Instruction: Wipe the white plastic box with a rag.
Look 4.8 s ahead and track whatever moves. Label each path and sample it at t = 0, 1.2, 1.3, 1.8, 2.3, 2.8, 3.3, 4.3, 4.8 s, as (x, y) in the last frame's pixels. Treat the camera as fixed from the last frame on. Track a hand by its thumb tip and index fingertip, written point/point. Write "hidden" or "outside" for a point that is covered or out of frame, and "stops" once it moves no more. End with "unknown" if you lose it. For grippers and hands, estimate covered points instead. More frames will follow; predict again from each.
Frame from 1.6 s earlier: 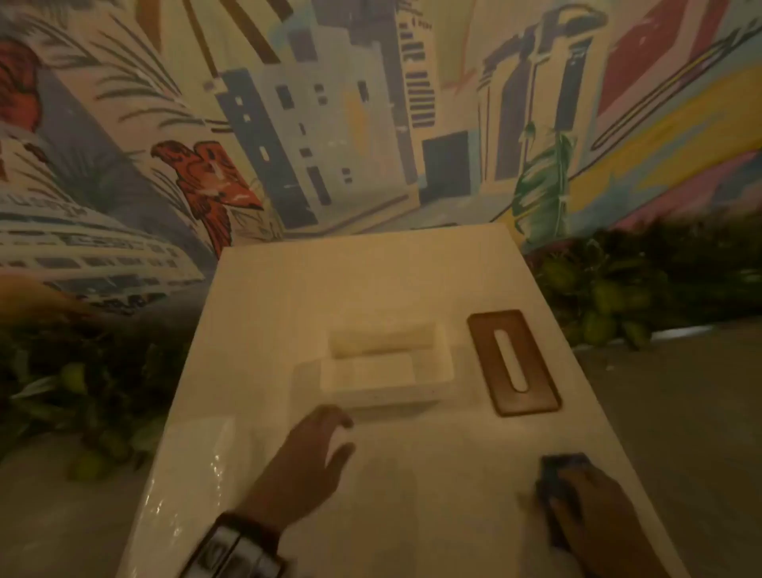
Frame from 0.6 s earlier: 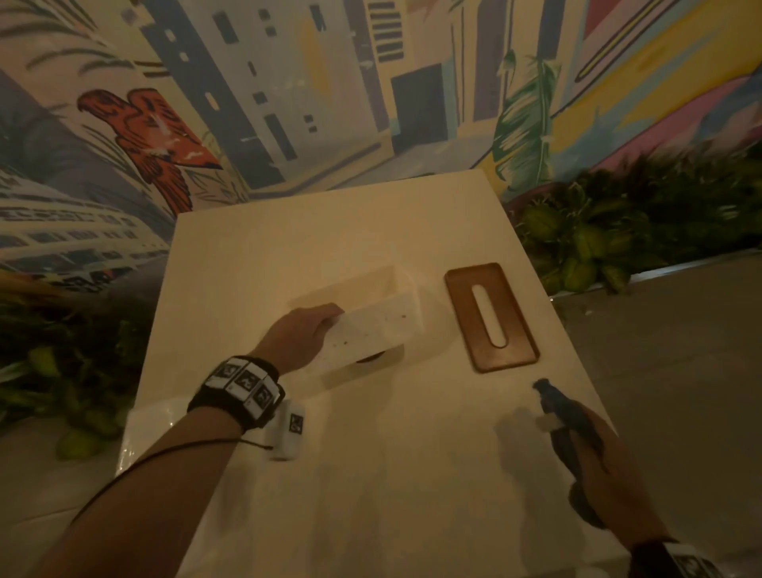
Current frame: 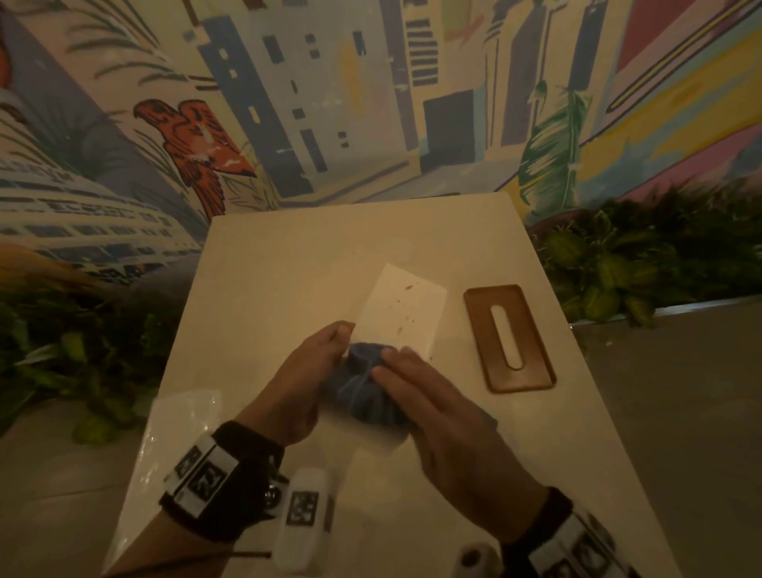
white plastic box: (387, 346) (392, 358) (381, 367) (382, 343) (370, 324) (354, 315) (357, 304) (358, 343) (361, 324)
blue rag: (367, 387) (366, 422) (383, 417) (355, 406) (358, 353) (368, 313) (352, 340) (397, 250) (469, 387)
left hand: (351, 328)/(373, 340) (287, 324)/(356, 345) (282, 327)/(354, 345) (271, 313)/(351, 325) (280, 292)/(354, 327) (264, 282)/(350, 297) (258, 291)/(351, 299) (267, 291)/(355, 308) (312, 334)/(332, 323)
right hand: (394, 420)/(377, 368) (370, 456)/(352, 411) (399, 440)/(386, 399) (377, 433)/(352, 399) (387, 384)/(360, 347) (393, 350)/(374, 308) (380, 377)/(353, 339) (403, 282)/(395, 246) (481, 347)/(466, 300)

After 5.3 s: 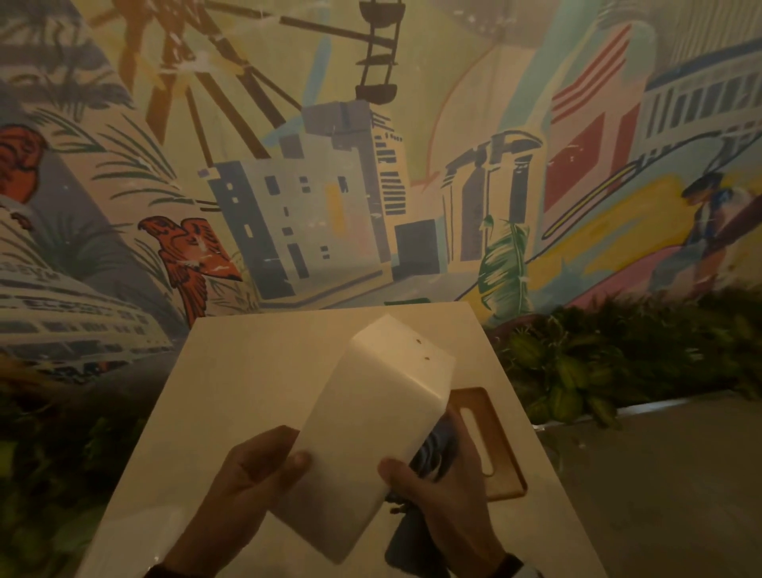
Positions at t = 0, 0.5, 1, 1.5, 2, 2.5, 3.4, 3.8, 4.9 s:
white plastic box: (363, 431) (365, 405) (356, 417) (336, 434) (336, 454) (333, 446) (340, 398) (336, 404) (350, 409)
blue rag: (426, 489) (410, 469) (454, 402) (372, 391) (366, 379) (364, 368) (330, 460) (419, 475) (379, 469)
left hand: (302, 460)/(321, 456) (326, 389)/(338, 381) (330, 414)/(333, 423) (315, 435)/(317, 439) (320, 448)/(320, 449) (309, 446)/(314, 438) (308, 441)/(311, 435) (303, 424)/(303, 424) (296, 383)/(314, 401)
right hand: (375, 487)/(411, 402) (356, 499)/(422, 391) (443, 381)/(441, 356) (380, 424)/(370, 370) (376, 413)/(366, 362) (375, 398)/(361, 356) (345, 501)/(310, 459) (425, 449)/(412, 412) (344, 492)/(401, 407)

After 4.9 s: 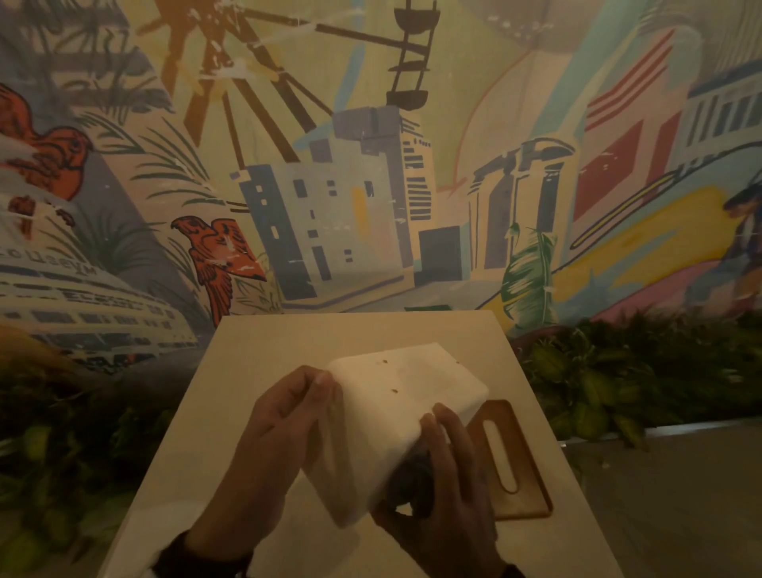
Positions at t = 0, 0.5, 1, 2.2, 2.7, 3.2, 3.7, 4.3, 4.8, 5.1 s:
white plastic box: (383, 420) (377, 423) (386, 397) (366, 434) (366, 436) (366, 423) (360, 427) (371, 404) (374, 411) (379, 415)
blue rag: (411, 483) (378, 463) (345, 443) (425, 406) (406, 407) (360, 395) (423, 372) (326, 501) (442, 493) (426, 500)
left hand: (332, 391)/(348, 409) (318, 407)/(320, 421) (319, 422)/(318, 439) (291, 433)/(286, 452) (288, 442)/(280, 459) (306, 428)/(302, 443) (295, 444)/(288, 454) (302, 471)/(303, 452) (295, 443)/(291, 439) unknown

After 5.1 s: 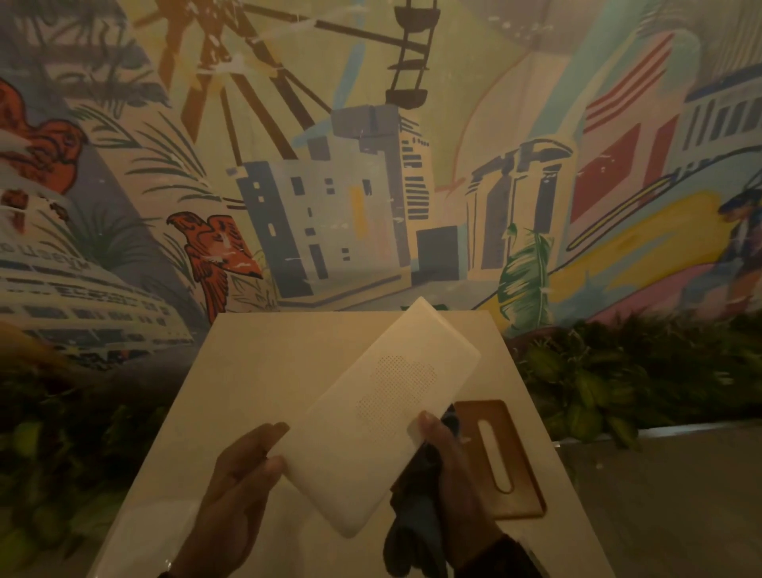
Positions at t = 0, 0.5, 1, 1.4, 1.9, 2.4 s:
white plastic box: (374, 415) (362, 400) (344, 411) (354, 407) (354, 416) (349, 420)
blue rag: (420, 501) (396, 467) (488, 454) (329, 409) (337, 411) (328, 414)
right hand: (413, 422)/(406, 424) (330, 499)/(404, 388) (482, 397)/(481, 381) (333, 461)/(314, 394) (336, 463)/(329, 391) (332, 472)/(323, 402)

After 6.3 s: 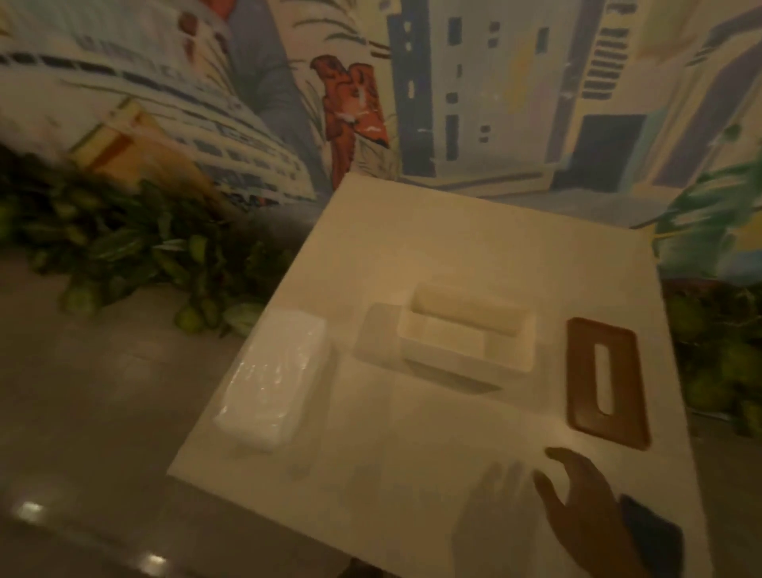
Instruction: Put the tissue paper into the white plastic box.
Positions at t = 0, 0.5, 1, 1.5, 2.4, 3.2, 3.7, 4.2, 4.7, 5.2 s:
clear plastic tissue wrapper: (274, 377) (274, 377) (252, 362) (228, 346) (258, 362) stops
stack of white tissues: (276, 377) (276, 377) (276, 377) (276, 377) (273, 378) (267, 379) (288, 335) (410, 310) (469, 303) (470, 327)

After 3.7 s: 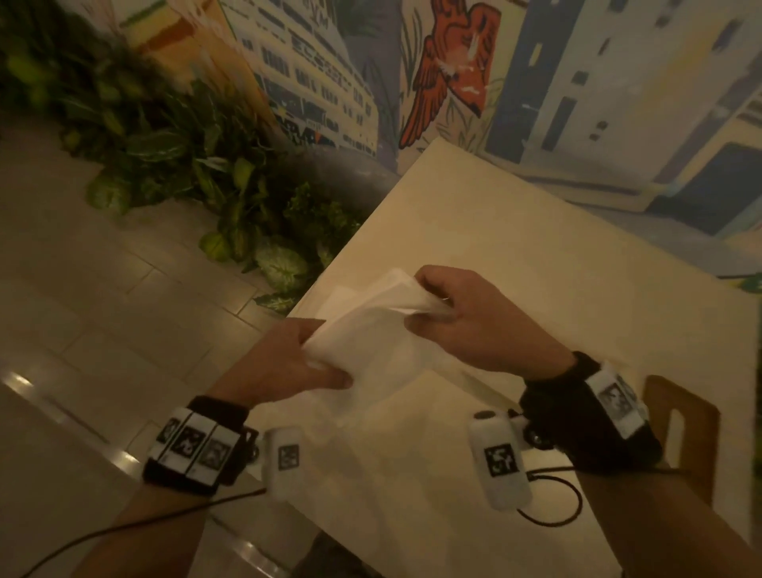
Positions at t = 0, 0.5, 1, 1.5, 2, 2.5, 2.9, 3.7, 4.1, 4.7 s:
stack of white tissues: (375, 334) (523, 344) (577, 345) (557, 364) (542, 373) (536, 369) hidden hidden hidden hidden
stack of white tissues: hidden (334, 343) (334, 343) (334, 343) (334, 343) (334, 343) (334, 343) (322, 359) (328, 352) (338, 333)
left hand: (354, 380)/(348, 342) (468, 319)/(473, 300) (531, 314)/(527, 303) (510, 334)/(518, 296) (521, 346)/(528, 345) (531, 342)/(534, 342) (379, 363)/(382, 361) (315, 418)/(305, 400) (334, 374)/(289, 341) (343, 349)/(335, 322)
right hand: (401, 313)/(399, 303) (586, 357)/(585, 334) (637, 369)/(641, 359) (601, 386)/(626, 365) (588, 385)/(578, 366) (545, 352)/(542, 337) (416, 314)/(414, 307) (352, 319)/(357, 294) (348, 323)/(358, 311) (352, 332)/(355, 300)

